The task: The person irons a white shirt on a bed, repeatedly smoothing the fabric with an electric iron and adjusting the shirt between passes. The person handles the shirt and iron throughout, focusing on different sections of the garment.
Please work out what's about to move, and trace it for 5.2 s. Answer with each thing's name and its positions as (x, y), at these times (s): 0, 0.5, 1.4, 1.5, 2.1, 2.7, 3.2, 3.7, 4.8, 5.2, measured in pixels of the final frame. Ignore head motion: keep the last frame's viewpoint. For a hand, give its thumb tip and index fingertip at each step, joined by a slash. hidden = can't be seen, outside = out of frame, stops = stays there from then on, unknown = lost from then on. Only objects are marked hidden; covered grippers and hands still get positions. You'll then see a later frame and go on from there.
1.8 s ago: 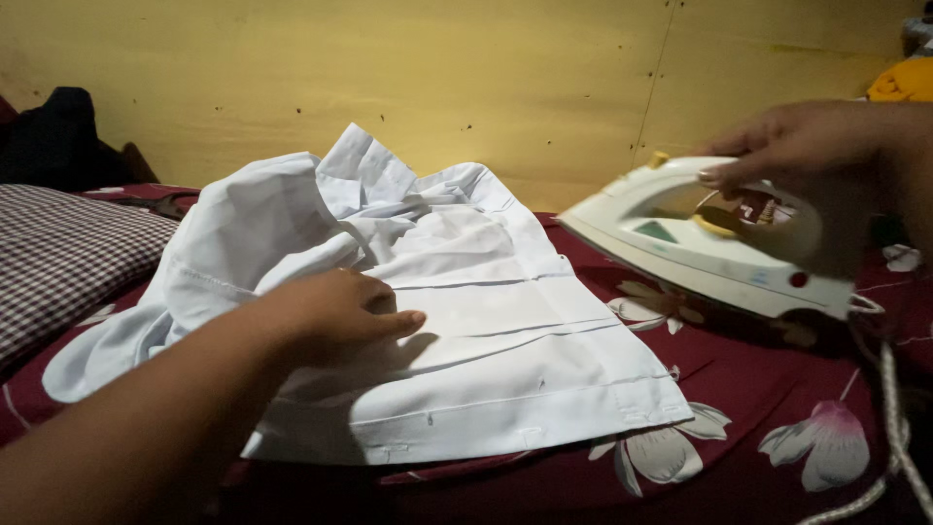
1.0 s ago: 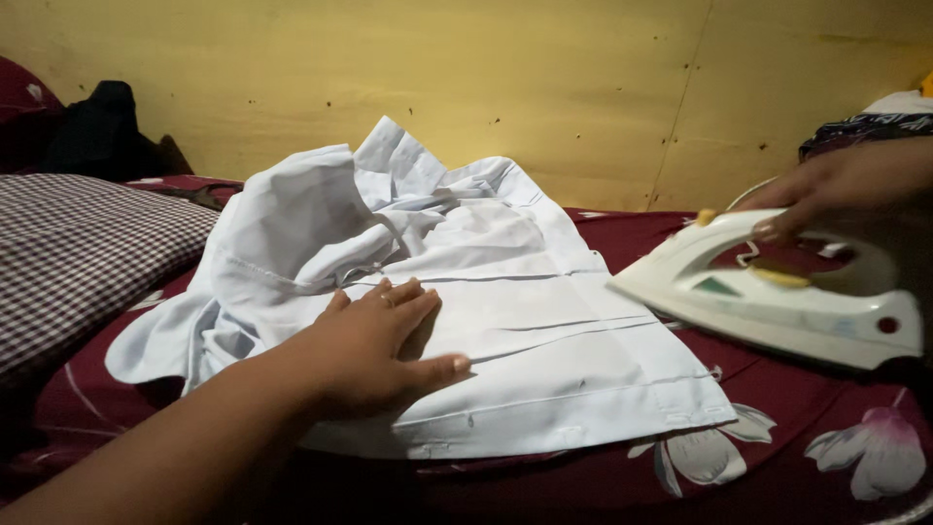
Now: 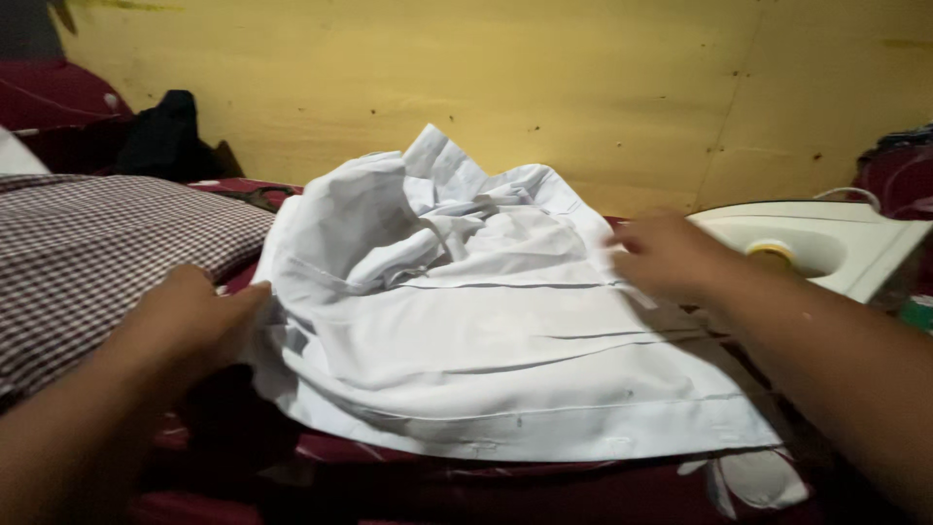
white shirt: (474, 306) (473, 307) (514, 326) (508, 327) (481, 334) (498, 326) (514, 324) (513, 291) (493, 307) (484, 309)
left hand: (269, 301)/(212, 314) (284, 284)/(306, 296) (313, 263)/(344, 276) (301, 262)/(337, 268) (312, 288)/(338, 285) (322, 275)/(340, 264) (327, 278)/(336, 268) (384, 273)/(386, 264) (368, 220)/(360, 182) (409, 298)/(398, 265)
right hand: (610, 264)/(603, 245) (532, 297)/(525, 271) (727, 360)/(698, 358) (685, 360)/(690, 367) (476, 247)/(485, 236) (562, 201)/(572, 139) (612, 301)/(594, 287) (601, 172)/(596, 154) (560, 306)/(570, 290) (577, 345)/(584, 297)

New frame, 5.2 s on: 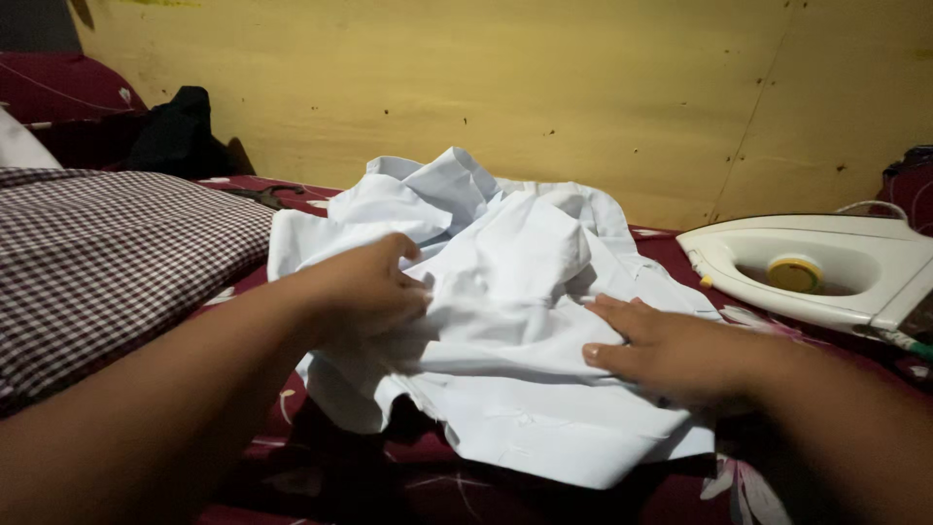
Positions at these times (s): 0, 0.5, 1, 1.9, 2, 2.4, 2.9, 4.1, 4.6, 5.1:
white shirt: (496, 314) (491, 311) (495, 305) (493, 281) (494, 290) (503, 312) (513, 317) (545, 250) (543, 240) (555, 255)
left hand: (420, 300)/(409, 265) (399, 262)/(396, 238) (401, 280)/(431, 245) (456, 408)/(453, 347) (467, 358)/(432, 357) (471, 383)/(479, 350) (488, 381)/(462, 298) (471, 228)/(483, 249) (495, 162)/(538, 212) (502, 215)/(535, 236)
right hand: (591, 354)/(598, 303) (567, 338)/(574, 308) (560, 349)/(566, 277) (625, 381)/(553, 370) (612, 383)/(575, 373) (581, 359)/(588, 309) (688, 289)/(684, 284) (619, 207)/(561, 232) (648, 161)/(569, 201) (644, 145)/(568, 172)

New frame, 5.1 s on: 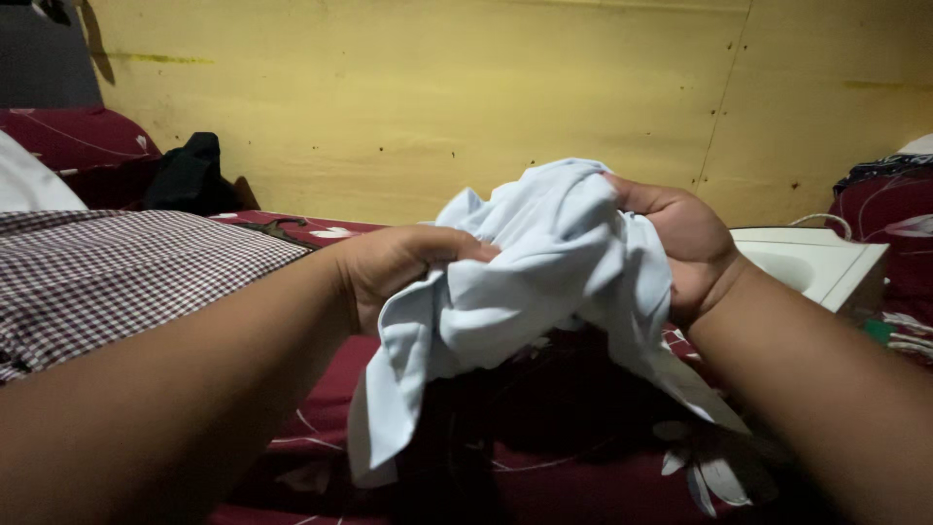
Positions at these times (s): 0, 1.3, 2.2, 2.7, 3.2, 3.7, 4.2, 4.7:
white shirt: (532, 277) (522, 257) (561, 211) (475, 314) (510, 238) (475, 233) (486, 239) (505, 251)
left hand: (482, 242)/(514, 261) (378, 210)/(394, 236) (329, 43)/(410, 71) (420, 284)/(423, 299) (406, 219)/(427, 207) (420, 198)/(448, 202) (385, 109)/(470, 127) (437, 158)/(463, 162)
right hand: (604, 178)/(541, 203) (721, 74)/(703, 63) (651, 129)/(607, 114) (528, 338)/(523, 262) (580, 152)/(580, 120) (550, 187)/(533, 197) (536, 204)/(512, 192) (566, 166)/(553, 161)

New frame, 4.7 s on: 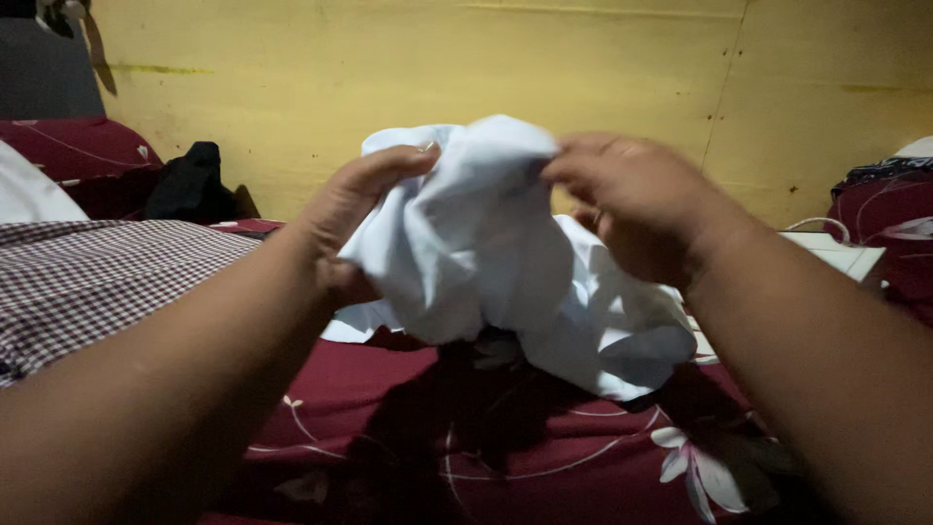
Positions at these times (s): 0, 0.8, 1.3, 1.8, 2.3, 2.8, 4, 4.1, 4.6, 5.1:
white shirt: (496, 255) (496, 252) (477, 182) (451, 151) (511, 348) (490, 338) (470, 325) (470, 327) (478, 310) (463, 329)
left hand: (427, 164)/(453, 168) (428, 154)/(492, 146) (356, 77)/(377, 103) outside/(398, 18) (475, 334)/(440, 409) (462, 201)/(464, 219) (281, 310)/(288, 302) (317, 306)/(325, 290) (412, 309)/(365, 275) (447, 370)/(426, 313)
right hand: (554, 170)/(542, 165) (543, 155)/(543, 169) (646, 8)/(631, 20) (473, 296)/(472, 263) (616, 358)/(587, 352) (636, 350)/(610, 353) (671, 347)/(634, 330) (663, 316)/(645, 306) (676, 292)/(665, 286) (602, 333)/(600, 304)

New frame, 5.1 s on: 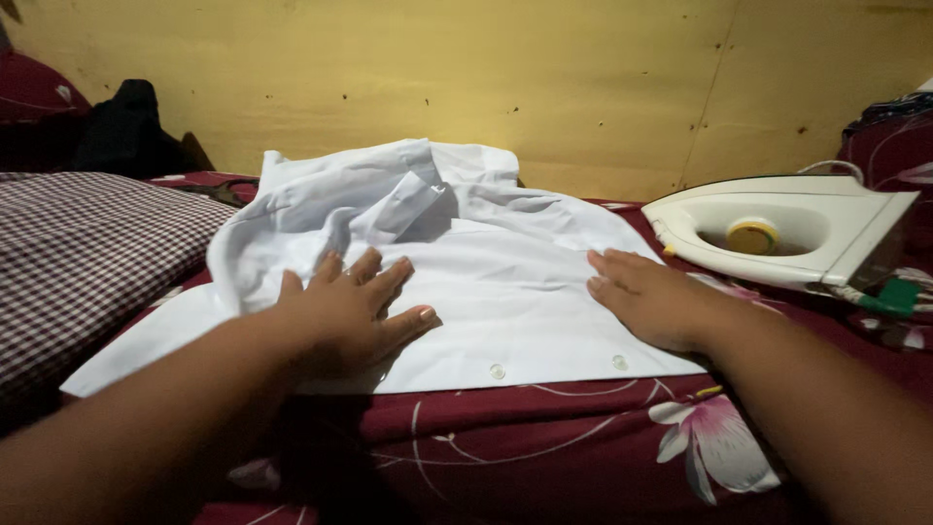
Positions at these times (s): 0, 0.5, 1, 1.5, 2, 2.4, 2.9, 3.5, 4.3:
white shirt: (445, 277) (440, 281) (443, 285) (391, 287) (378, 281) (369, 279) (369, 279) (368, 278) (403, 274)
white electric iron: (773, 233) (773, 233) (765, 215) (542, 251) (424, 293) (432, 290) (377, 294) (406, 287) (561, 267)
left hand: (427, 321)/(404, 261) (398, 368)/(382, 291) (260, 312)/(248, 285) (290, 335)/(257, 282) (216, 336)/(192, 347) (190, 330)/(180, 345) (193, 329)/(186, 347) (193, 340)/(173, 351) (212, 339)/(192, 351)
right hand: (594, 279)/(593, 249) (598, 278)/(606, 247) (741, 239)/(737, 218) (543, 173)/(526, 159) (393, 231)/(365, 206) (410, 232)/(387, 217) (371, 250)/(342, 235) (402, 241)/(368, 222) (539, 220)/(521, 204)

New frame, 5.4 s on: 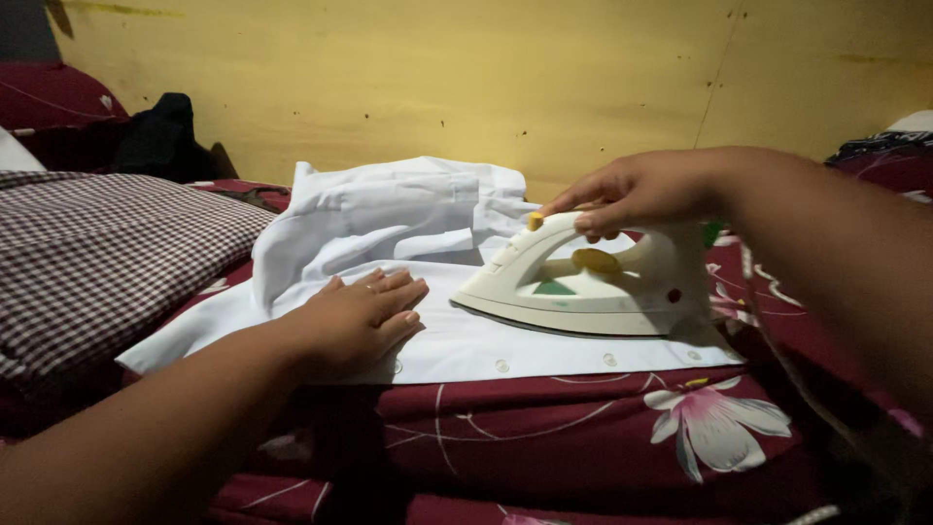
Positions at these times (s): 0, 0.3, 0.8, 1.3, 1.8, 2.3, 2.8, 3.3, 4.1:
white electric iron: (590, 280) (672, 282) (660, 281) (678, 286) (711, 294) (792, 334) (782, 338) (759, 328) (682, 330)
left hand: (418, 325)/(427, 286) (413, 326)/(422, 285) (414, 327)/(424, 285) (412, 330)/(424, 286) (408, 332)/(424, 287) (409, 334)/(423, 288) (406, 337)/(423, 288) (404, 341)/(423, 290) (415, 331)/(424, 289)
right hand: (574, 230)/(550, 212) (673, 229)/(641, 219) (653, 229)/(628, 217) (683, 238)/(655, 222) (697, 240)/(673, 223) (768, 253)/(738, 236) (755, 263)/(744, 248) (741, 256)/(727, 237) (656, 255)/(639, 236)

